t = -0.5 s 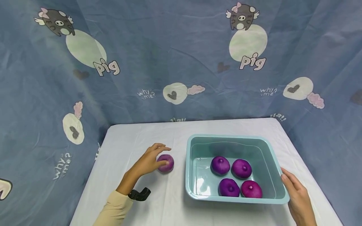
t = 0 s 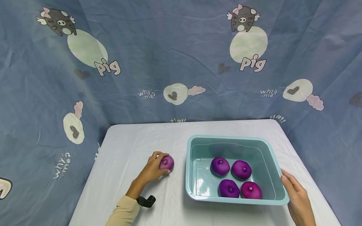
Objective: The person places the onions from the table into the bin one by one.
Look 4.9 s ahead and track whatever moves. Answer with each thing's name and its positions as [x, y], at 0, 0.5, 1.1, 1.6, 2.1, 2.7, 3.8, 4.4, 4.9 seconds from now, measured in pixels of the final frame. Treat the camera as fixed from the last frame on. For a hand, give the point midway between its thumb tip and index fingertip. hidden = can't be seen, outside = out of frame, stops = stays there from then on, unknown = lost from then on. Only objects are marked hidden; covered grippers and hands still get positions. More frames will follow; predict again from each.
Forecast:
light purple onion: [166, 164] [166, 164] [163, 160] [162, 155] [167, 150] [178, 146] [216, 150] [222, 160] [223, 169]
left hand: [164, 162] [164, 161] [161, 159] [160, 154] [165, 149] [176, 145] [214, 149] [219, 158] [219, 168]

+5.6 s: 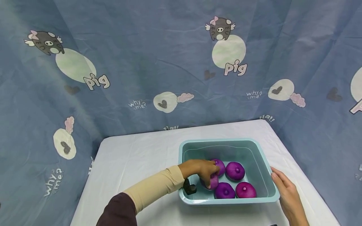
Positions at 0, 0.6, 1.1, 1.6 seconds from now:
left hand: [207, 181] [207, 180] [205, 181] [210, 171]

